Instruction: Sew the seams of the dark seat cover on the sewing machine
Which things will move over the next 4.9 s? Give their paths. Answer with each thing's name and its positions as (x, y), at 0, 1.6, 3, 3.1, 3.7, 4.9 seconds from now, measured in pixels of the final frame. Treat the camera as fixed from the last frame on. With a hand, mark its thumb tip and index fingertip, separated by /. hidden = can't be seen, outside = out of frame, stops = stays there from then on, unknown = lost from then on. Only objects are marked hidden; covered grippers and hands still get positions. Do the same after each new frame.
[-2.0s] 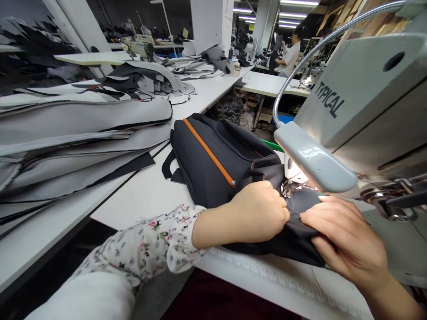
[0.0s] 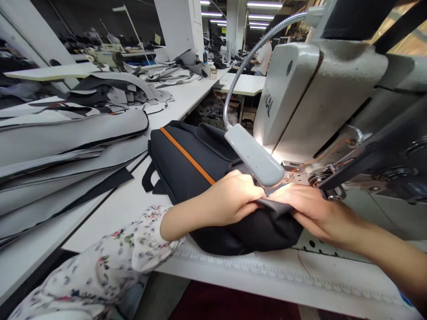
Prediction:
dark seat cover with orange stripe: (213, 178) (213, 168) (214, 171) (215, 170) (208, 264) (200, 261)
left hand: (259, 204)/(260, 205) (251, 200)/(255, 207) (253, 204)/(256, 203) (253, 203)/(256, 203) (249, 208)/(261, 207) (259, 208)/(260, 205)
right hand: (288, 209)/(267, 210) (280, 214)/(270, 220) (220, 260)/(209, 240) (200, 234)/(206, 215) (295, 305)/(273, 295) (282, 209)/(266, 200)

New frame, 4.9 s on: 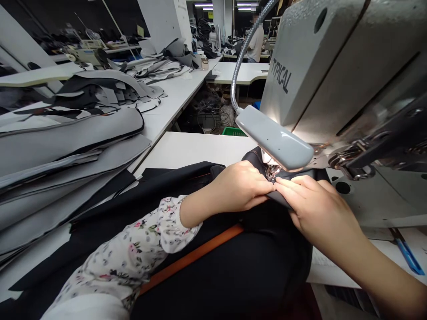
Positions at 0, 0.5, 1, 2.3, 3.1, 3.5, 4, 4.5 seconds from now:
dark seat cover with orange stripe: (217, 253) (210, 263) (216, 256) (213, 245) (218, 241) (218, 251) (204, 218) (198, 213)
left hand: (272, 196)/(272, 194) (274, 186)/(268, 183) (275, 177)/(267, 178) (258, 202)/(271, 202) (263, 197)/(269, 198) (275, 203)/(270, 199) (280, 199)/(279, 193) (283, 195)/(282, 190)
right hand: (294, 196)/(277, 188) (246, 236)/(241, 237) (271, 226)/(277, 222) (295, 200)/(278, 198) (300, 194)/(276, 184) (307, 195)/(276, 180) (303, 185)/(276, 175) (267, 248)/(268, 252)

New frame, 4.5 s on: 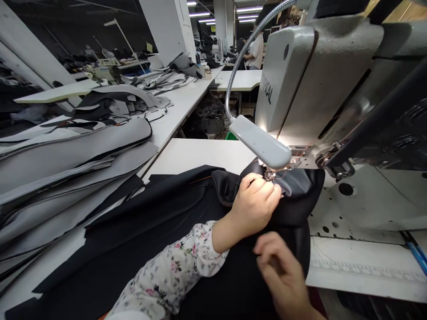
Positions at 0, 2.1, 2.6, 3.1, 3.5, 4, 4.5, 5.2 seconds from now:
left hand: (279, 195)/(279, 191) (290, 216)/(279, 197) (282, 211)/(278, 194) (276, 215)/(275, 197) (283, 222)/(274, 198) (275, 223)/(272, 199) (265, 209)/(273, 197) (269, 211)/(276, 201)

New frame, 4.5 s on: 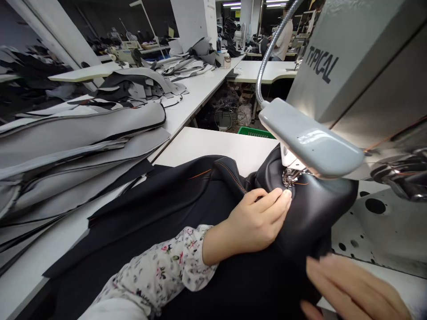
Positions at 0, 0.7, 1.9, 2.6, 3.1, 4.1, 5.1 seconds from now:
dark seat cover with orange stripe: (213, 213) (211, 214) (218, 210) (213, 208) (206, 215) (231, 208) (273, 218)
left hand: (281, 217)/(292, 204) (286, 220)/(295, 210) (295, 218)/(294, 209) (293, 208)/(288, 204) (295, 229)/(291, 206) unknown

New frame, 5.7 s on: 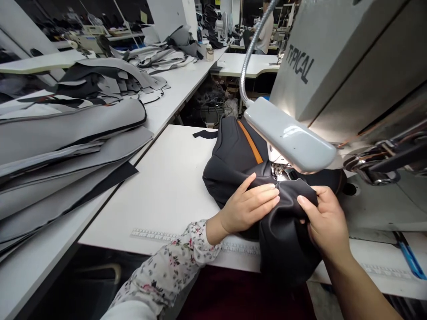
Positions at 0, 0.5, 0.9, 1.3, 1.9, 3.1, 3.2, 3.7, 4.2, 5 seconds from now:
dark seat cover with orange stripe: (267, 218) (270, 216) (276, 216) (277, 213) (278, 215) (277, 209) (290, 217) (260, 195) (258, 197) (254, 195)
blue thread snips: (410, 260) (410, 260) (410, 260) (410, 260) (410, 260) (410, 260) (410, 260) (414, 255) (394, 248) hidden
left hand: (266, 207)/(279, 200) (267, 205)/(277, 200) (269, 199)/(274, 200) (268, 198)/(274, 196) (269, 200)/(275, 194) (271, 199)/(280, 187) (310, 230)/(307, 190) (330, 218)/(307, 185) (322, 213)/(312, 184) (316, 214)/(309, 205)
right hand: (297, 194)/(301, 194) (291, 186)/(296, 185) (298, 180)/(289, 177) (297, 178)/(284, 179) (299, 178)/(284, 177) (294, 173)/(282, 168) (294, 177)/(282, 170) (395, 249)/(385, 238) (396, 254)/(381, 245) (289, 179)/(296, 184)

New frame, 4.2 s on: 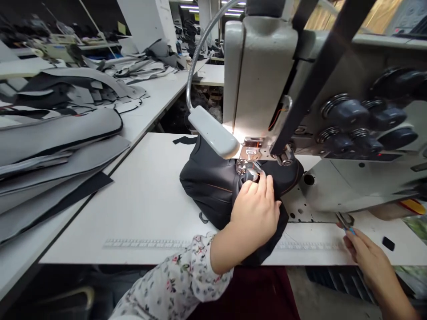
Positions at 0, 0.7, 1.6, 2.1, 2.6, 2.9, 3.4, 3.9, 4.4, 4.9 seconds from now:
dark seat cover with orange stripe: (227, 191) (225, 191) (228, 191) (246, 196) (246, 193) (235, 198) (243, 210) (242, 214) stops
blue thread snips: (348, 226) hidden (284, 192) hidden hidden hidden (353, 217) (353, 217) (353, 217) hidden
left hand: (279, 199)/(271, 175) (275, 201)/(271, 194) (266, 212)/(275, 188) (226, 228)/(239, 224) (217, 211)/(235, 214) (190, 181)/(203, 185) (223, 200)/(230, 183) (231, 207)/(236, 204) (233, 210)/(239, 202) (232, 208)/(235, 208)
right hand: (349, 230)/(339, 225) (253, 174)/(260, 177) (275, 190)/(273, 188) unknown

